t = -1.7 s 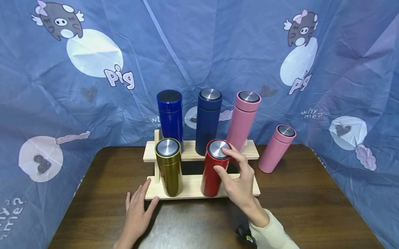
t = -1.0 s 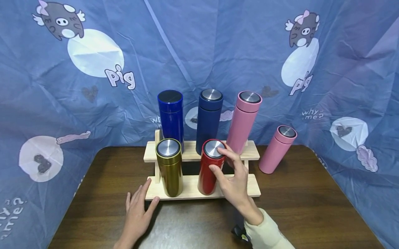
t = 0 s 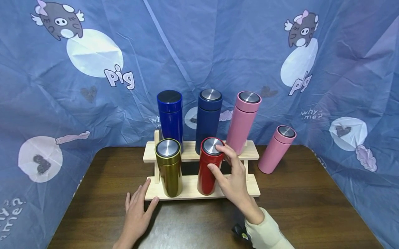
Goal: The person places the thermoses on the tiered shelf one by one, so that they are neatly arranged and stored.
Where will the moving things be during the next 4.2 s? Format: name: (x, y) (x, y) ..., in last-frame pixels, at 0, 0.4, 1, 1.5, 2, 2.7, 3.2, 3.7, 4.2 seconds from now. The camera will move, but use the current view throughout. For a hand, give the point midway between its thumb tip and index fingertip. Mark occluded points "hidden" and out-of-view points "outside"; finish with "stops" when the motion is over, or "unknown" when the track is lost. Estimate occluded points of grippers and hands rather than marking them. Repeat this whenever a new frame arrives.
right hand: (211, 154) (210, 154) (210, 154) (211, 154) (211, 154) (225, 145) (243, 138) (261, 133) (275, 133)

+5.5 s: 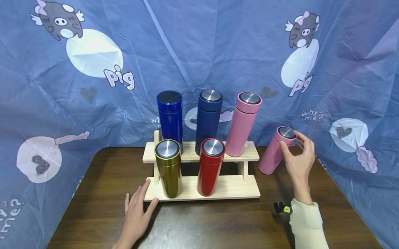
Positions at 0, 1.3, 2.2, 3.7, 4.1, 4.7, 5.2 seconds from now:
pink thermos: (276, 150) (276, 151) (275, 150) (279, 154) (270, 156) (255, 162) (248, 164)
right hand: (282, 136) (278, 138) (279, 138) (287, 141) (279, 142) (262, 147) (253, 150)

